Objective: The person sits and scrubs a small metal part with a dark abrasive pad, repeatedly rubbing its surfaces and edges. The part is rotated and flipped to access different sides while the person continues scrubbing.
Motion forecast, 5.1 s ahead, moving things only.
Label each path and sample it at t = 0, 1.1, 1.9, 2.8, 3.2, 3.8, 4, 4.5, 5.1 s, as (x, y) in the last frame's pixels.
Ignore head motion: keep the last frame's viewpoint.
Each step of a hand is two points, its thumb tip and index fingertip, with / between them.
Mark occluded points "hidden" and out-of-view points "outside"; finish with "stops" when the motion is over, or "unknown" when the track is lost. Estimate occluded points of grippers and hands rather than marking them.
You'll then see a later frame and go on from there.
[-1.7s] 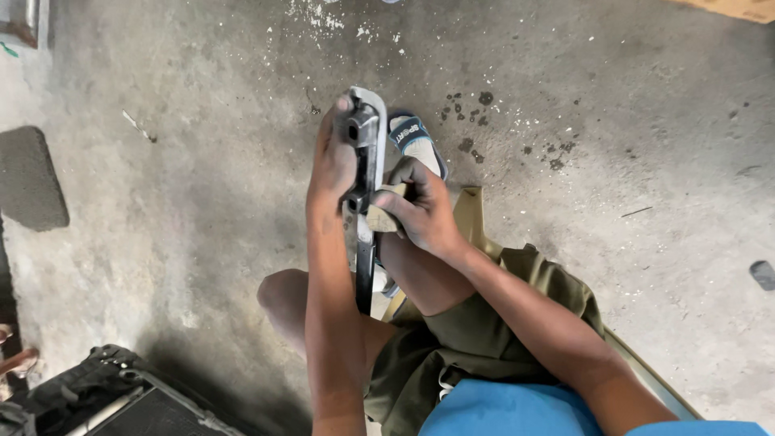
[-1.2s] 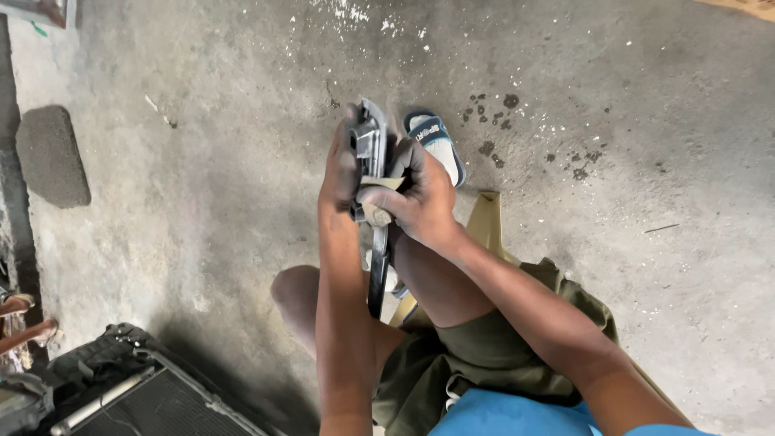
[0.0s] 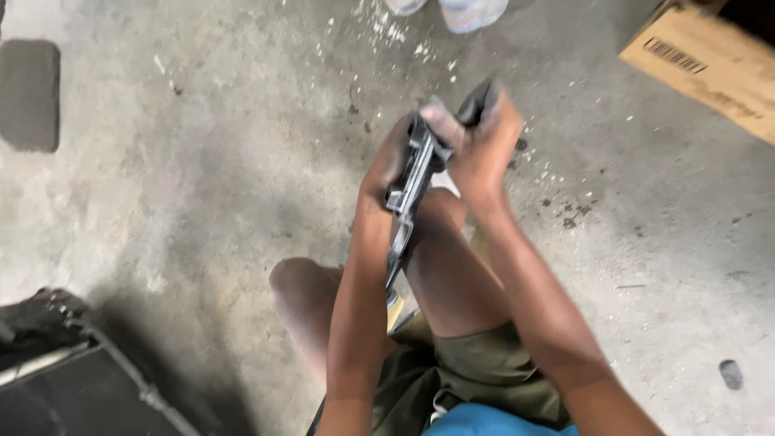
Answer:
long black rail with metal end bracket: (403, 230) (401, 231) (398, 232) (399, 247) (402, 246) (409, 247) (401, 249) (428, 237) (454, 235)
dark abrasive sanding pad: (446, 136) (427, 183) (428, 179) (532, 138) (525, 126) (534, 88) (526, 80) (548, 60) (500, 114)
left hand: (423, 114)/(438, 125) (421, 110)/(443, 123) (413, 109)/(435, 124) (470, 127)/(476, 141) (475, 129)/(480, 143) (479, 121)/(490, 125) (476, 118)/(460, 85) (532, 79)/(519, 59) (507, 112)/(526, 90)
right hand: (422, 122)/(464, 129) (430, 156)/(449, 164) (421, 148)/(450, 164) (495, 119)/(508, 132) (485, 115)/(504, 105) (489, 66)/(506, 84) (484, 55)/(496, 62) outside/(551, 23) (633, 85)/(581, 120)

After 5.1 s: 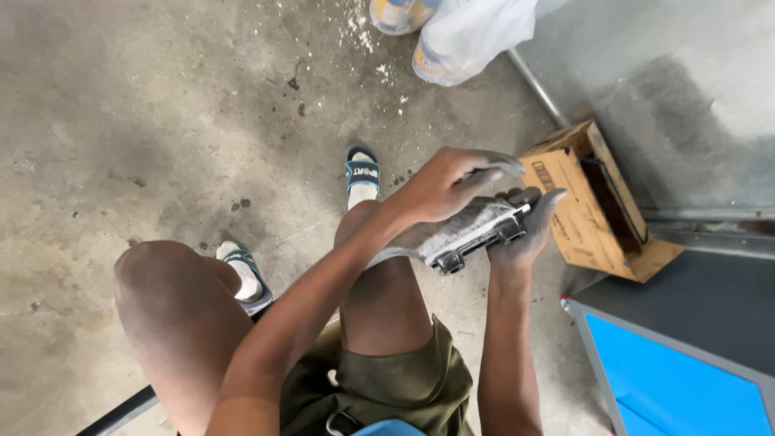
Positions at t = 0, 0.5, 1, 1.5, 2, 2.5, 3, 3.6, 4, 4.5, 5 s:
long black rail with metal end bracket: (385, 256) (393, 255) (434, 276) (369, 262) (344, 260) (394, 240) (388, 246) (366, 244) (358, 244) (395, 228) (335, 264)
dark abrasive sanding pad: (490, 173) (387, 236) hidden hidden hidden (375, 234) (366, 268) (370, 264) (373, 261) (377, 258) (395, 248)
left hand: (500, 175)/(516, 164) (406, 236)/(416, 224) (466, 244)/(488, 218) (459, 237)/(466, 202) (510, 225)/(507, 199) (390, 223)/(393, 212) (369, 267)/(376, 241) (439, 238)/(449, 211) (440, 231)/(454, 203) (385, 247)/(392, 222) (409, 236)/(416, 207)
right hand: (568, 197)/(526, 204) (528, 216)/(492, 234) (527, 224)/(489, 234) (519, 212)/(485, 231) (498, 211)/(476, 199) (536, 196)/(508, 213) (551, 203)/(525, 207) (552, 185)/(540, 174) (542, 186)/(525, 183) (533, 188)/(507, 198) (530, 184)/(505, 202)

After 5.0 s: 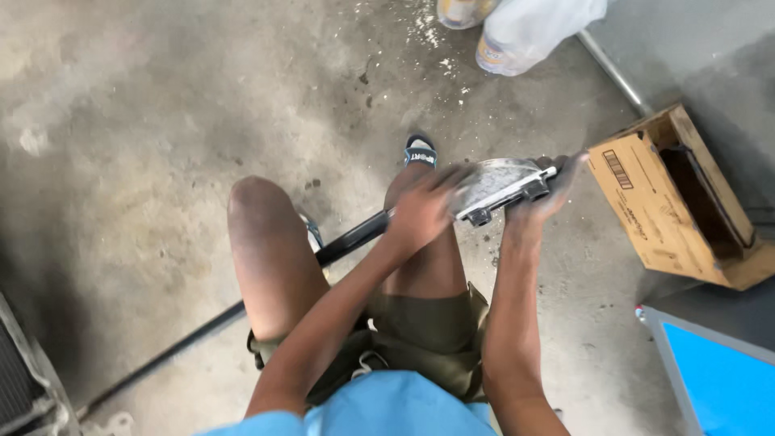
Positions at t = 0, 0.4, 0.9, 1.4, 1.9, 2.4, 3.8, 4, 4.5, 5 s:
long black rail with metal end bracket: (383, 223) (397, 216) (397, 213) (399, 211) (422, 194) (405, 211) (403, 209) (403, 209) (403, 209) (347, 192)
dark abrasive sanding pad: (436, 212) (450, 204) (469, 194) (495, 172) (411, 176) hidden (380, 127) (376, 136) (477, 196) (536, 216)
left hand: (454, 206)/(463, 179) (524, 186)/(537, 161) (475, 187)/(487, 157) (485, 190)/(498, 162) (423, 170)/(426, 157) outside (375, 111)/(388, 124) (377, 123)/(388, 137) (457, 182)/(455, 177) (359, 204)/(344, 178)
right hand: (584, 158)/(557, 179) (584, 158)/(552, 179) (573, 159)/(543, 182) (575, 145)/(539, 168) (543, 107)/(552, 99) (552, 75)/(537, 86) (496, 189)/(479, 181) (494, 212)/(479, 206) (499, 228)/(513, 189) (534, 212)/(522, 209)

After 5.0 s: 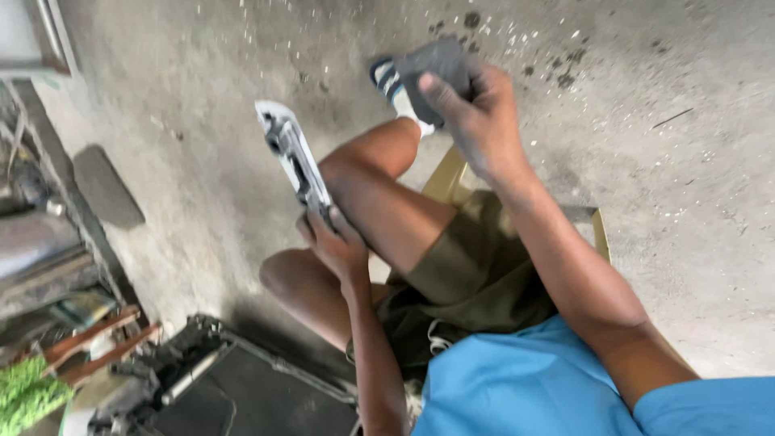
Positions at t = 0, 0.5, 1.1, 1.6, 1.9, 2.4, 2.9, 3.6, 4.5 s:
long black rail with metal end bracket: (322, 212) (331, 214) (366, 196) (383, 173) (384, 166) (385, 164) (387, 161) stops
dark abrasive sanding pad: (434, 75) (399, 99) (340, 113) (268, 20) (329, 101) (295, 58) (302, 78) outside outside
left hand: (339, 210)/(314, 202) (353, 229)/(327, 209) (379, 215)/(384, 224) (391, 197)/(405, 212) (393, 197)/(406, 198) (396, 190)/(402, 195) (399, 185)/(409, 196) (395, 185)/(409, 182) (399, 183)/(405, 190)
right hand: (420, 81)/(418, 84) (392, 104)/(389, 101) (337, 121)/(318, 105) (266, 43)/(256, 17) (327, 116)/(315, 108) (293, 78)/(282, 72) (289, 83)/(284, 77) outside outside

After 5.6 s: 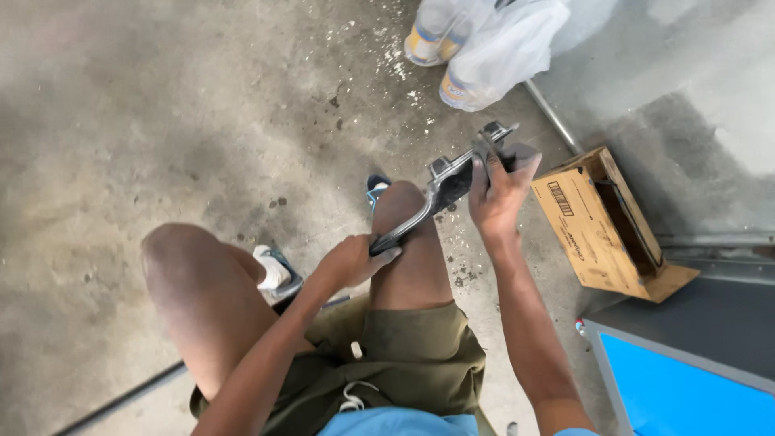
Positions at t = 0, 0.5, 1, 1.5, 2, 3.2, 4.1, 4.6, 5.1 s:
long black rail with metal end bracket: (400, 231) (406, 232) (413, 227) (413, 227) (419, 223) (417, 224) (367, 258) (367, 253) (360, 252)
dark abrasive sanding pad: (506, 160) (426, 222) (456, 208) (427, 232) (460, 195) (455, 204) (420, 207) (410, 176) (399, 183)
left hand: (397, 253)/(373, 260) (411, 250)/(381, 256) (416, 246)/(390, 248) (417, 248)/(391, 237) (419, 245)/(396, 232) (424, 239)/(395, 214) (423, 204)/(413, 190) (412, 175)/(405, 174) (405, 176)/(400, 173)
right hand: (466, 169)/(465, 161) (432, 211)/(421, 191) (441, 223)/(426, 204) (428, 233)/(418, 211) (452, 203)/(434, 184) (445, 207)/(448, 180) (484, 148)/(500, 134) (461, 121)/(468, 114) (448, 123)/(457, 121)

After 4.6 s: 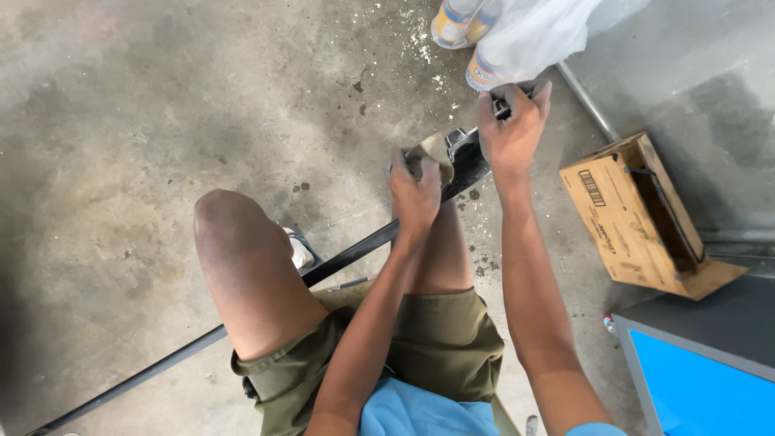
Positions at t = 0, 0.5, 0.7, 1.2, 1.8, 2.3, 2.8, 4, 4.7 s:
long black rail with metal end bracket: (385, 234) (378, 233) (382, 230) (369, 232) (365, 234) (379, 229) (383, 224) (368, 244) (432, 215)
dark abrasive sanding pad: (431, 157) (419, 164) (415, 158) (405, 152) (395, 144) (402, 143) (415, 153) (399, 201) (403, 204)
left hand: (433, 156)/(426, 155) (425, 158)/(421, 155) (421, 153)/(403, 146) (418, 148)/(415, 151) (407, 144)/(402, 143) (411, 146)/(394, 140) (422, 145)/(402, 136) (407, 195)/(399, 190) (411, 201)/(411, 198)
right hand: (485, 99)/(493, 92) (471, 102)/(482, 99) (465, 105)/(474, 102) (463, 103)/(472, 94) (466, 102)/(477, 86) (472, 105)/(480, 90) (475, 98)/(485, 85) (513, 98)/(519, 94) (590, 155)/(579, 149)

